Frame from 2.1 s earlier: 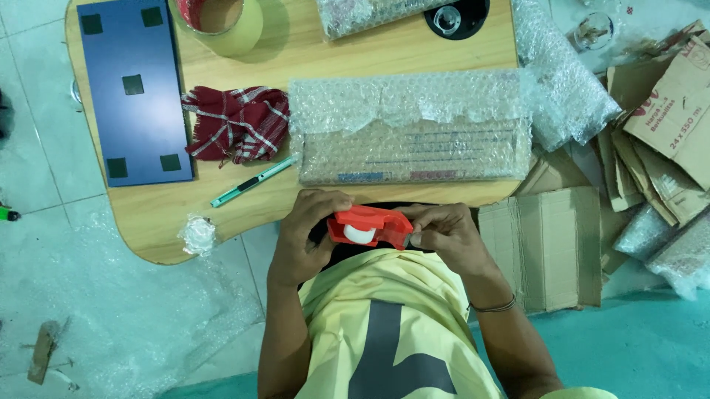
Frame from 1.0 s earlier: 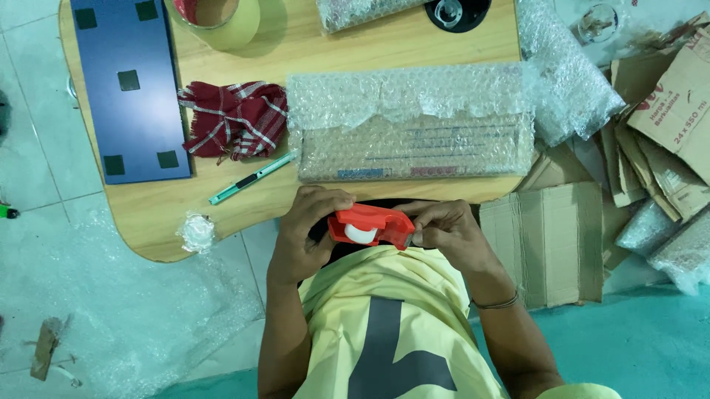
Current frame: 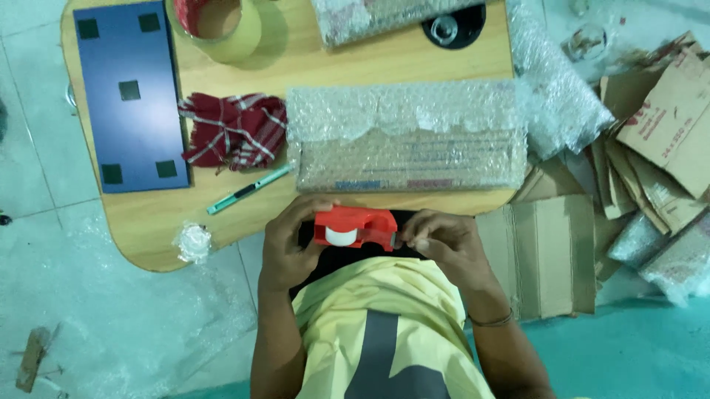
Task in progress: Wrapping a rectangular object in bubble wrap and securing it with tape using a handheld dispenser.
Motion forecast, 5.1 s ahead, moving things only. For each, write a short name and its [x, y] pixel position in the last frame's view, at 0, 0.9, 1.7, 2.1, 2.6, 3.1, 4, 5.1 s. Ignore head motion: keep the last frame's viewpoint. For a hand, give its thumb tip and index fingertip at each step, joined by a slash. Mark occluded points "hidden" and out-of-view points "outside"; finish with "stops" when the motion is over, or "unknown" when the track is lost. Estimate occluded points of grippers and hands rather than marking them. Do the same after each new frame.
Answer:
red tape dispenser: [355, 227] [184, 213] [214, 210] [219, 206] stops
long bubble-wrapped cardboard package: [406, 137] [406, 137] [406, 137] [406, 137] [406, 137] [388, 139] stops
left hand: [339, 229]/[334, 204] [186, 231]/[143, 212] [271, 216]/[227, 206] [286, 229]/[243, 211] [382, 217]/[370, 194] [483, 142]/[494, 123] [470, 133]/[480, 128] [468, 137]/[511, 96]
right hand: [414, 241]/[412, 246] [448, 227]/[513, 151] [506, 191]/[561, 142] [517, 173]/[579, 122] [511, 143]/[560, 104] [506, 134]/[549, 106] [507, 143]/[507, 119] [479, 157]/[492, 137]

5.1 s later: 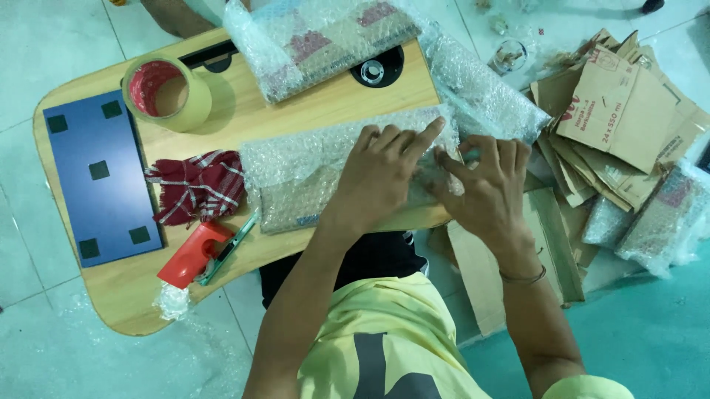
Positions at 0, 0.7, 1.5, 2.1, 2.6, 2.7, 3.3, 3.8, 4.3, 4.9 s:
long bubble-wrapped cardboard package: [346, 171] [358, 164] [363, 182] [363, 186] [325, 247] [328, 261] [317, 259] [324, 264] [326, 269] [320, 270]
left hand: [413, 160]/[439, 119] [340, 224]/[318, 184] [313, 270]/[297, 262] [303, 269]/[285, 256] [278, 316]/[275, 214] [289, 282]/[292, 246] [286, 252]/[289, 245] [301, 261]/[300, 259] [291, 286]/[308, 275] [281, 268]/[305, 260]
right hand: [430, 176]/[437, 156] [403, 195]/[425, 144] [302, 169]/[313, 100] [301, 189]/[327, 142] [356, 257]/[357, 208] [359, 262]/[349, 233] [339, 242]/[327, 232] [356, 240]/[339, 241] [365, 252]/[348, 264] [364, 253]/[347, 266]

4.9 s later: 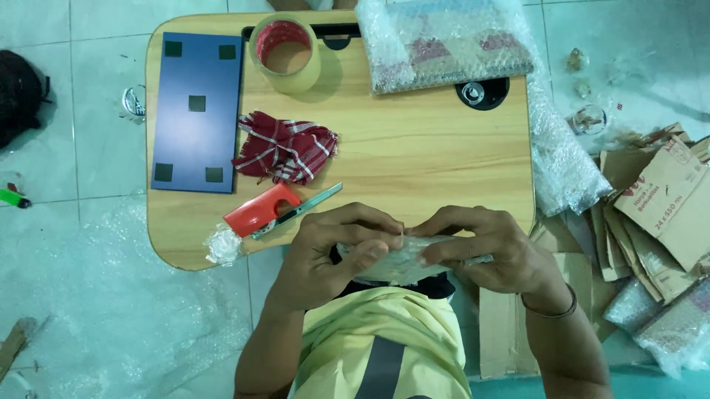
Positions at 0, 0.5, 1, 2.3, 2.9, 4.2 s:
red tape dispenser: [261, 209] [261, 209] [261, 209] [261, 209] [262, 220] [346, 211]
long bubble-wrapped cardboard package: [402, 258] [401, 260] [405, 257] [413, 250] [410, 225] [408, 228]
left hand: [381, 243]/[400, 243] [375, 242]/[392, 231] [385, 254]/[397, 230] [403, 232]/[409, 224] [275, 258]/[255, 210] [349, 230]/[346, 199]
right hand: [446, 255]/[424, 263] [433, 266]/[422, 268] [437, 262]/[426, 263] [451, 237]/[439, 227] [448, 156]/[450, 146] [365, 233]/[366, 195]

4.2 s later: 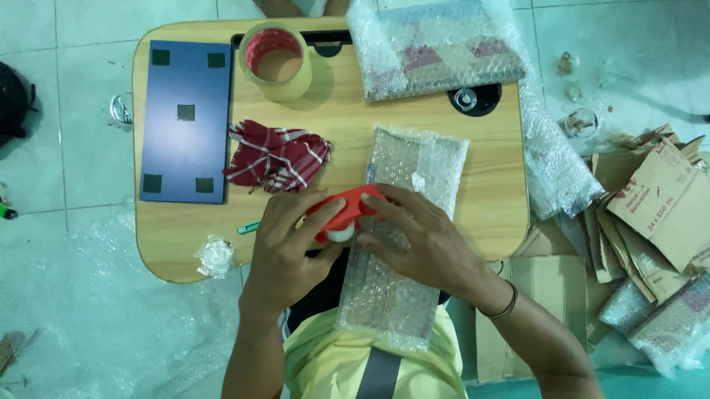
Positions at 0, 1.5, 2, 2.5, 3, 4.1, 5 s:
red tape dispenser: [344, 214] [366, 228] [377, 238] [380, 244] [364, 255] [237, 228] [237, 228]
left hand: [346, 232]/[344, 202] [351, 256]/[354, 218] [360, 263]/[364, 228] [365, 271]/[366, 232] [349, 282]/[349, 246] [252, 248]/[202, 196] [332, 214]/[326, 214]
right hand: [362, 236]/[364, 197] [405, 242]/[412, 239] [411, 253]/[417, 242] [415, 253]/[421, 243] [412, 267]/[413, 257] [446, 231]/[460, 137] [462, 157]/[496, 125]

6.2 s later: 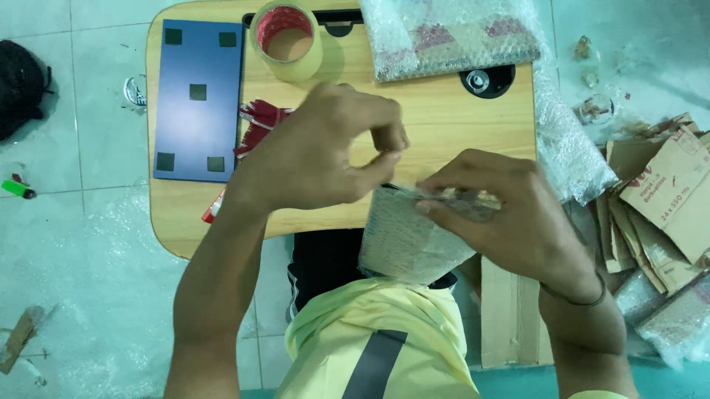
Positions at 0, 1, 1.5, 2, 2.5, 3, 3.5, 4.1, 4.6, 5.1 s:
left hand: [389, 160]/[391, 155] [393, 214]/[395, 204] [394, 217]/[386, 218] [397, 186]/[393, 186] [390, 222]/[397, 209] [396, 223]/[398, 216] [400, 225]/[403, 212] [395, 223]/[401, 203] [399, 233]/[402, 212] [412, 210]/[409, 177]
right hand: [426, 210]/[426, 191] [437, 204]/[433, 189] [436, 206]/[433, 190] [434, 205]/[430, 199] [419, 222]/[429, 201] [426, 202]/[436, 201] [428, 210]/[435, 205] [425, 206]/[435, 197] [435, 207]/[443, 199] [430, 211]/[441, 200]

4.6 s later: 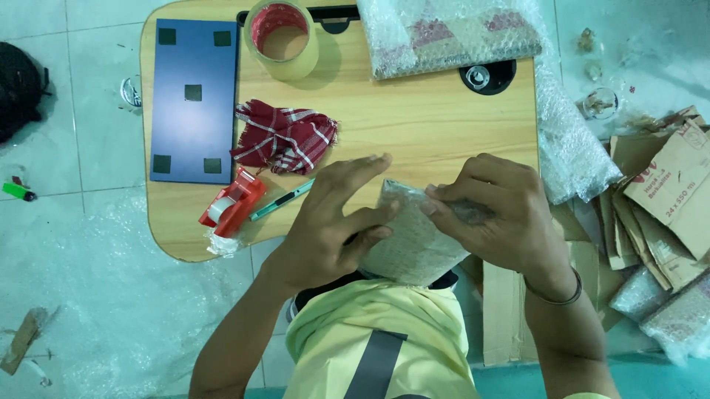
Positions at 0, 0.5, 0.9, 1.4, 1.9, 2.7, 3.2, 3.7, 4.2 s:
red tape dispenser: [233, 203] [233, 203] [233, 203] [223, 196] [263, 209] [316, 225] [320, 238] [323, 238] [318, 245]
long bubble-wrapped cardboard package: [417, 233] [415, 234] [417, 232] [423, 208] [394, 190] stops
left hand: [394, 233]/[398, 212] [407, 209]/[404, 175] [392, 209]/[388, 166] [271, 202]/[224, 169] [283, 224]/[258, 195] [314, 242]/[317, 212] [324, 262]/[320, 222] [326, 261]/[322, 222] [325, 255]/[322, 225]
right hand: [430, 206]/[438, 197] [426, 210]/[437, 198] [442, 210]/[455, 142] [472, 206]/[477, 150] [498, 177]/[511, 156] [359, 256]/[366, 247] [378, 257]/[383, 251] [381, 261]/[383, 254] [373, 263]/[386, 253]

